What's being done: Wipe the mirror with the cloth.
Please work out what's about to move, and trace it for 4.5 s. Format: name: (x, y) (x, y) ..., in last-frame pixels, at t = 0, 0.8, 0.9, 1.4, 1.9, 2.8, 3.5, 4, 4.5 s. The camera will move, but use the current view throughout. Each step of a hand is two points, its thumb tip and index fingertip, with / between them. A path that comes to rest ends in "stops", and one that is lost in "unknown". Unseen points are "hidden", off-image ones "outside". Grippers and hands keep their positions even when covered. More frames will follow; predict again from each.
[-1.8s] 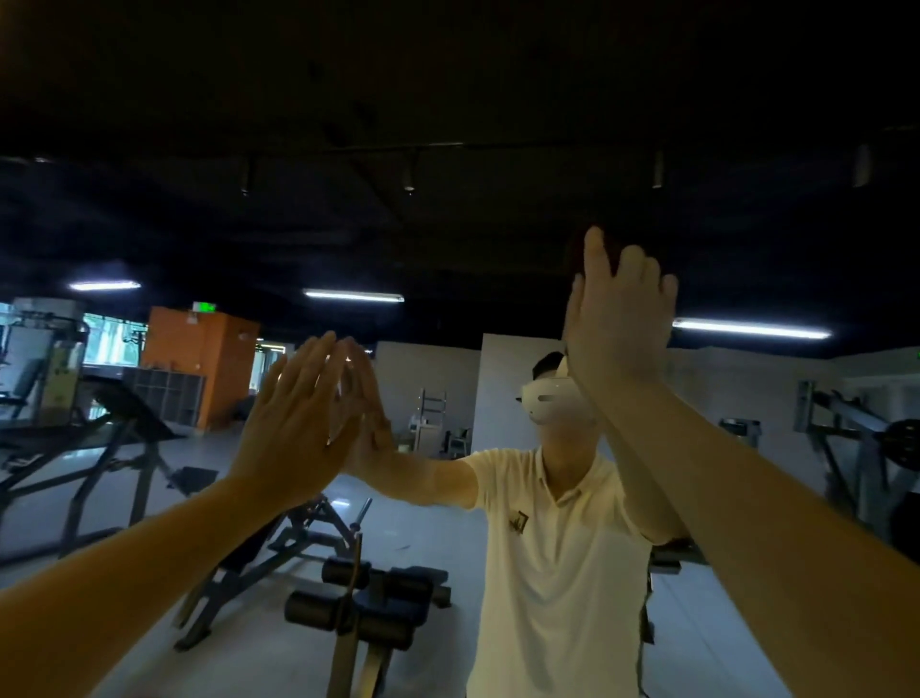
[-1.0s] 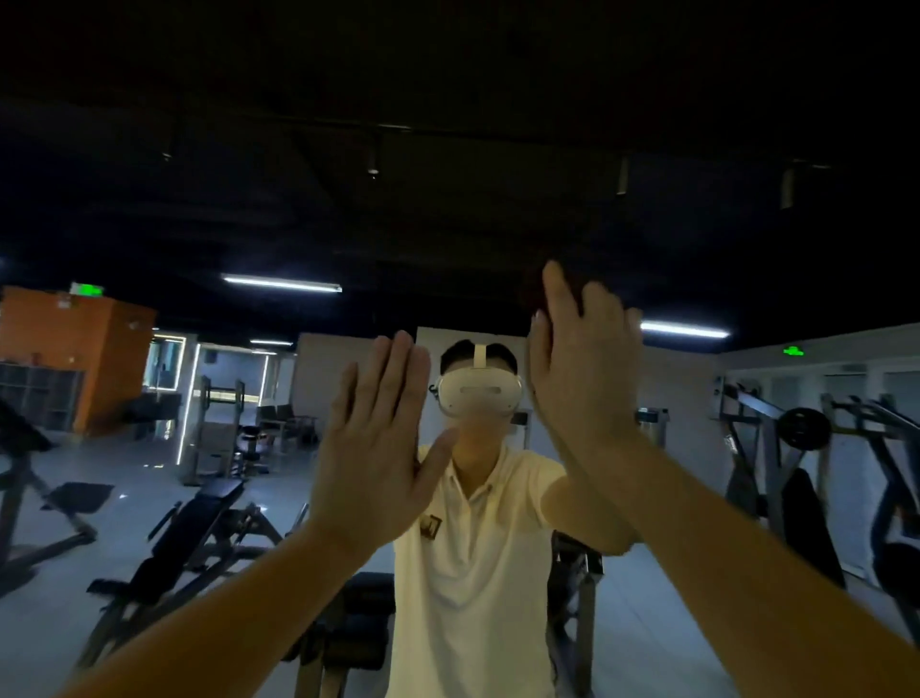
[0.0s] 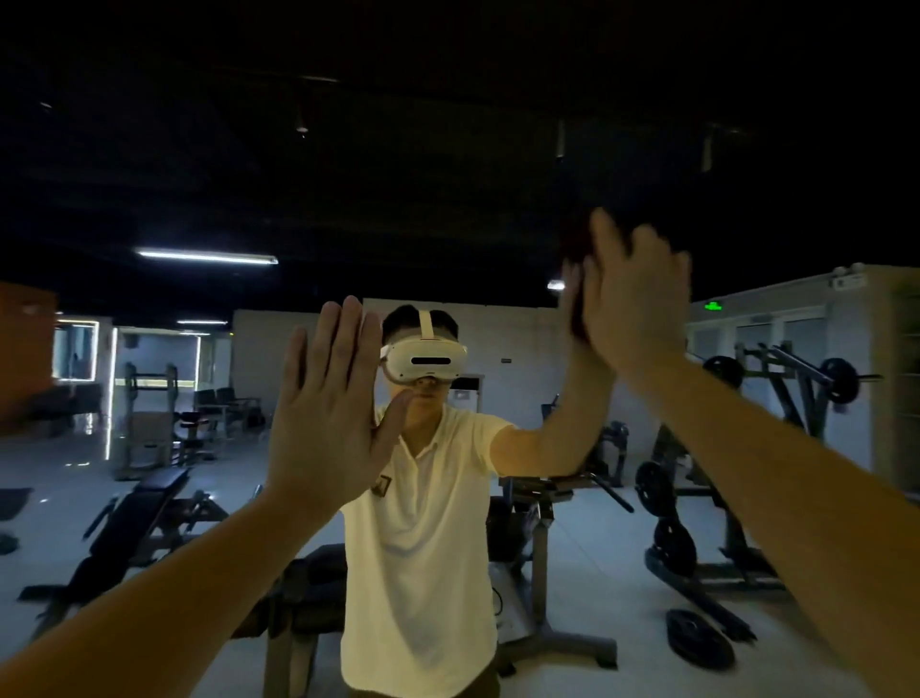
dark red cloth: (582, 259) (575, 202) (514, 256) (464, 201) (348, 349) (410, 229) (569, 383) (261, 577) (552, 536)
left hand: (403, 386)/(363, 313) (405, 389)/(364, 321) (401, 391)/(364, 321) (383, 400)/(277, 307) (306, 496)/(281, 326) (267, 541)/(175, 381) (265, 545)/(177, 427) (187, 554)/(177, 472) (248, 585)/(212, 505)
right hand: (593, 258)/(610, 208) (550, 249)/(571, 179) (494, 299)/(511, 236) (467, 247)/(446, 184) (351, 378)/(327, 348) (398, 282)/(408, 212) (567, 409)/(584, 369) (229, 605)/(220, 551) (546, 556)/(587, 535)

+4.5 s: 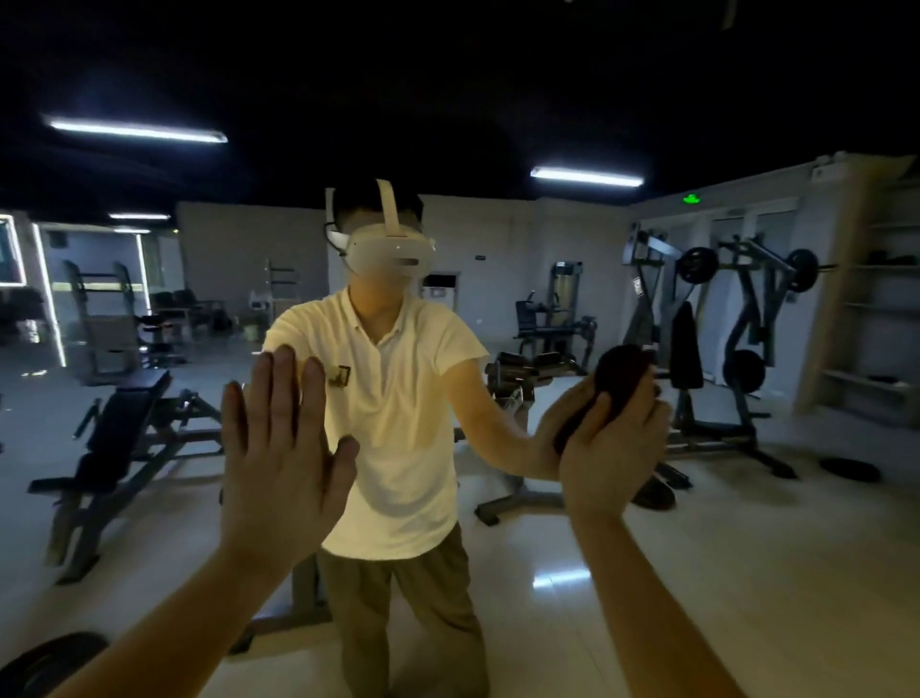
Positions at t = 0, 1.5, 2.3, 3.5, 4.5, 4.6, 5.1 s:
dark red cloth: (615, 383) (566, 439) (566, 460) (248, 506) (427, 114) (340, 107) outside
left hand: (347, 431)/(301, 361) (350, 430)/(304, 360) (367, 512)/(329, 432) (188, 536)/(175, 446) (55, 326)/outside (57, 249)/outside (41, 193)/outside
right hand: (611, 399)/(647, 380) (566, 457)/(593, 430) (576, 478)/(584, 462) (253, 522)/(265, 480) (437, 132)/(465, 81) (325, 132)/(367, 79) outside

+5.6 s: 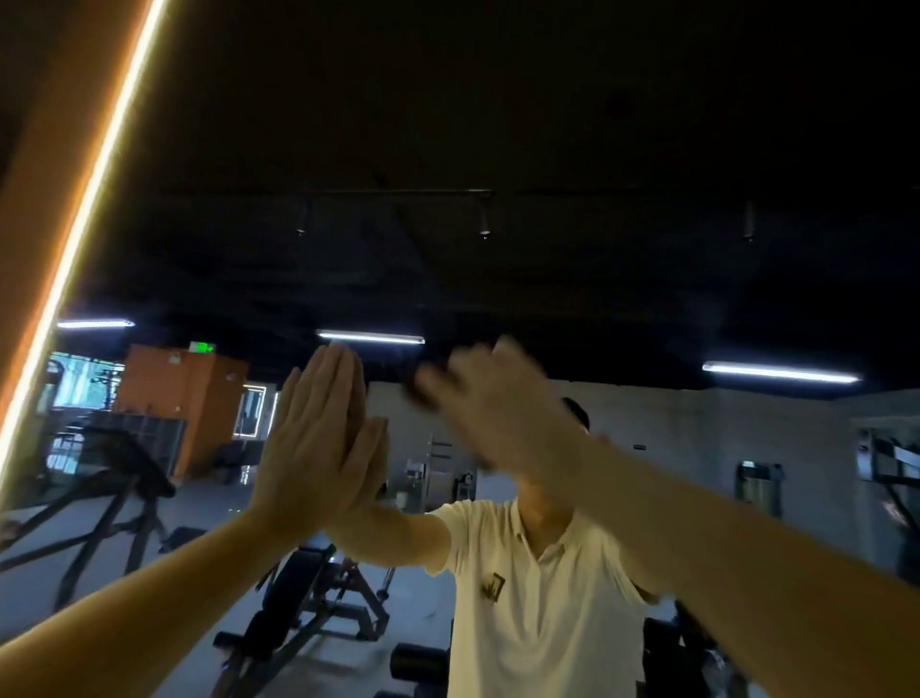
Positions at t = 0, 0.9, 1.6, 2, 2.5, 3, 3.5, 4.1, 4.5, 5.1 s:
dark red cloth: (428, 389) (402, 249) (338, 235) (236, 488) (190, 444) (291, 277) (241, 501) (282, 376) (174, 479) (176, 370)
left hand: (370, 415)/(343, 352) (290, 456)/(256, 389) (256, 462)/(249, 398) (208, 478)/(183, 424) (195, 498)/(187, 432) (188, 511)/(180, 435) (186, 509)/(185, 439) (185, 523)/(167, 431) (156, 512)/(150, 438) (116, 462)/(117, 401)
right hand: (450, 404)/(430, 365) (409, 277)/(420, 236) (361, 256)/(347, 210) (268, 487)/(247, 464) (195, 484)/(200, 439) (302, 300)/(302, 264) (249, 545)/(243, 487) (303, 409)/(291, 361) (232, 446)/(227, 399) (183, 408)/(182, 355)

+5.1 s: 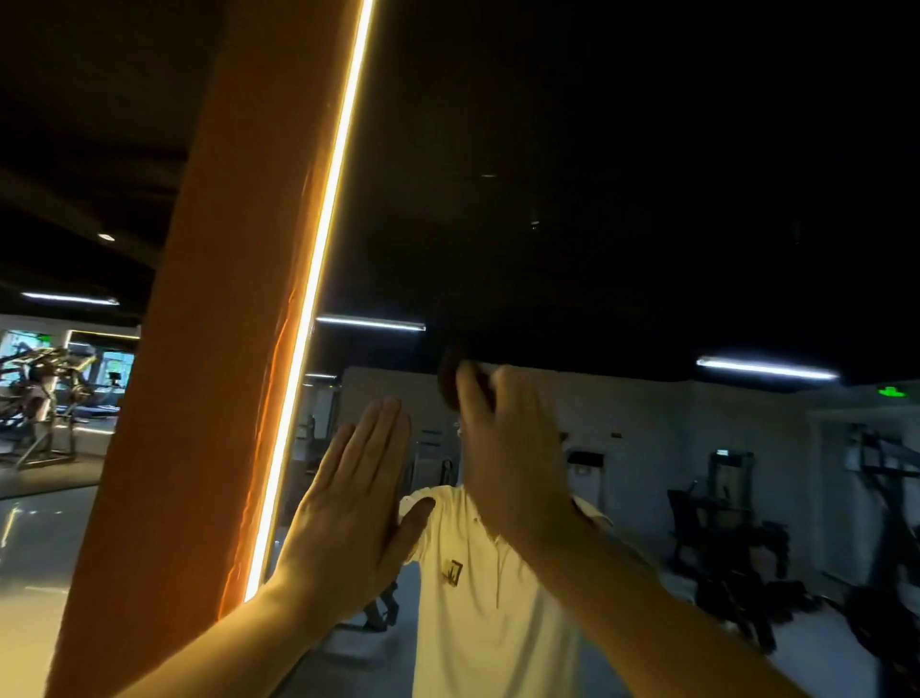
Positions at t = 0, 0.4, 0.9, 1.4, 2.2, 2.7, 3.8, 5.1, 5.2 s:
dark red cloth: (460, 383) (514, 259) (400, 455) (419, 328) (432, 347) (399, 324) (506, 400) (419, 448) (418, 438)
left hand: (426, 494)/(397, 419) (425, 509)/(399, 426) (370, 515)/(370, 475) (408, 385)/(409, 340) (422, 353)/(416, 321) (388, 326)/(384, 291) (501, 403)/(495, 348) (421, 485)/(412, 420) (411, 481)/(405, 419)
right hand: (463, 426)/(477, 367) (528, 279)/(536, 235) (423, 487)/(409, 434) (434, 358)/(445, 312) (467, 428)/(458, 370) (493, 416)/(482, 359) (565, 458)/(567, 391) (521, 495)/(527, 430) (511, 490)/(524, 432)

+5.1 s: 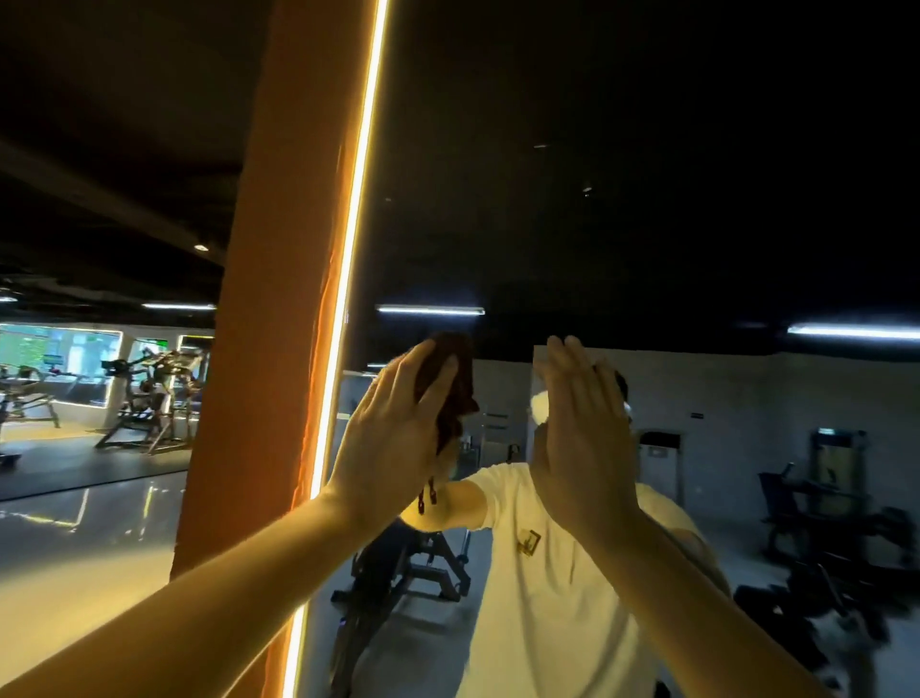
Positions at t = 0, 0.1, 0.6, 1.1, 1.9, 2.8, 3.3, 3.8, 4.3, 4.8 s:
dark red cloth: (446, 383) (446, 376) (457, 425) (565, 585) outside outside outside outside outside outside
left hand: (449, 416)/(439, 359) (442, 415)/(433, 358) (454, 445)/(447, 392) (578, 606)/(565, 544) outside/(464, 686) outside/(339, 690) outside outside outside outside
right hand: (543, 425)/(546, 364) (535, 422)/(544, 365) (568, 477)/(578, 418) (537, 595)/(574, 531) outside/(565, 690) outside outside outside outside outside

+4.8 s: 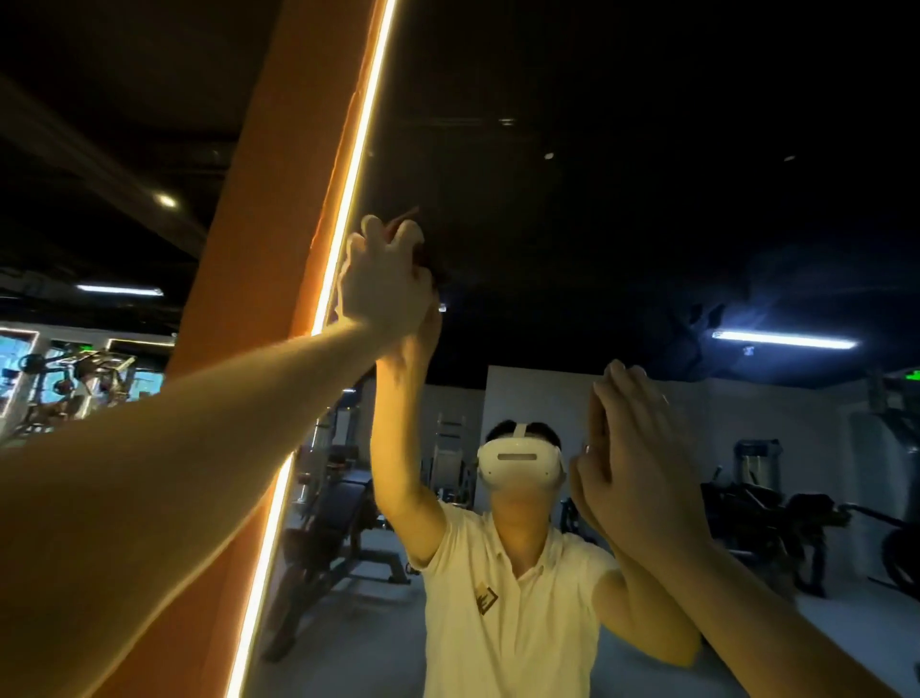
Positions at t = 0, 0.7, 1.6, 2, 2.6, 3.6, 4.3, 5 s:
dark red cloth: (414, 252) (421, 318) (441, 572) outside outside (569, 549) (556, 324) (577, 255)
left hand: (412, 266)/(410, 239) (412, 334)/(409, 313) (453, 606)/(439, 579) outside outside (571, 563)/(557, 533) (549, 332)/(563, 272) (574, 274)/(579, 215)
right hand: (587, 449)/(607, 384) (567, 433)/(580, 378) (522, 624)/(525, 541) outside outside outside/(643, 672) (669, 541)/(660, 481) (703, 391)/(701, 340)

